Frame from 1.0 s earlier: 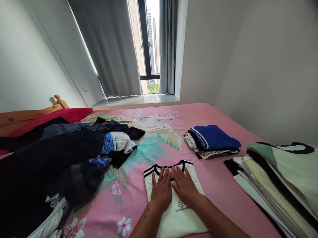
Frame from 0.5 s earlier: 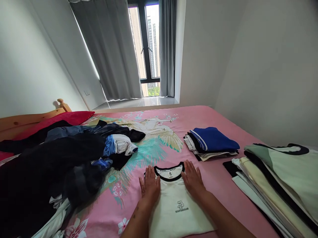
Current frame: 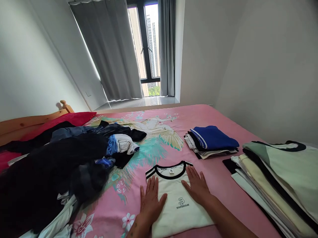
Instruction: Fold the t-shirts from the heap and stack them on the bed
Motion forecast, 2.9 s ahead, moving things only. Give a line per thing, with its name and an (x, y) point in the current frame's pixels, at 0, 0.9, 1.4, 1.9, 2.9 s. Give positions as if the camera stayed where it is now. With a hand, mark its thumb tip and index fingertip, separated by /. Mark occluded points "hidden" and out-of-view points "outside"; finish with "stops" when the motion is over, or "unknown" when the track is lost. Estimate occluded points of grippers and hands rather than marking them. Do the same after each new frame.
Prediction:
cream t-shirt with black trim: (176, 198) (176, 198) (176, 198) (178, 198) (265, 189)
left hand: (162, 190)/(156, 176) (160, 214)/(156, 198) (159, 215)/(156, 199) (155, 200)/(152, 197) (276, 188)/(249, 166)
right hand: (184, 179)/(187, 167) (167, 183)/(169, 172) (172, 181)/(173, 171) unknown

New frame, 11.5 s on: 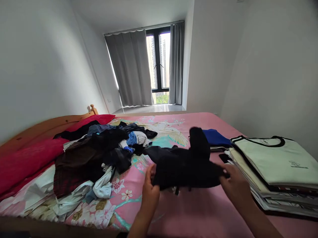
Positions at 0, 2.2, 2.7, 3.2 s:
black Nike shorts: (185, 167) (202, 209) (180, 198) (183, 192)
left hand: (158, 185)/(155, 167) (172, 214)/(178, 217) (158, 197)/(157, 198) (196, 224)/(208, 216)

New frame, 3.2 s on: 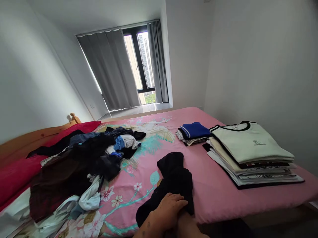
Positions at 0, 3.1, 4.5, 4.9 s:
black Nike shorts: (170, 187) (165, 198) (174, 234) (156, 148)
right hand: (171, 218)/(166, 209) (198, 226)/(199, 214) (245, 188)/(231, 168) (198, 131)/(190, 120)

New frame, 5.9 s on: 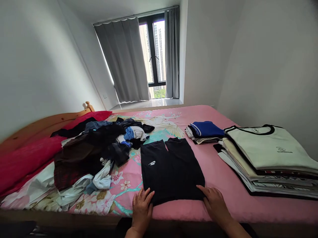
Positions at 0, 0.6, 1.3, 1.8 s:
black Nike shorts: (171, 171) (169, 169) (173, 190) (171, 184)
left hand: (149, 203)/(155, 192) (148, 201)/(154, 190) (153, 174)/(156, 176) (173, 194)/(174, 186)
right hand: (206, 197)/(197, 186) (206, 193)/(196, 183) (191, 171)/(191, 169) (180, 199)/(177, 191)

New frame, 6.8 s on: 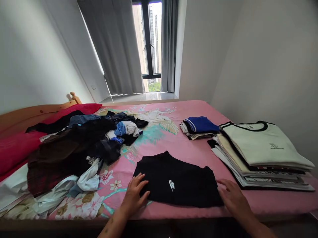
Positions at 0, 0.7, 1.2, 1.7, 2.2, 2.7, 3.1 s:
left hand: (146, 191)/(149, 182) (130, 195)/(134, 187) (132, 192)/(131, 192) (134, 189)/(133, 193) (137, 182)/(131, 191) (134, 190)/(129, 192) (135, 198)/(133, 198)
right hand: (219, 190)/(216, 182) (211, 207)/(202, 200) (208, 209)/(202, 201) (205, 208)/(203, 200) (205, 208)/(202, 200) (206, 207)/(202, 200) (215, 210)/(201, 198)

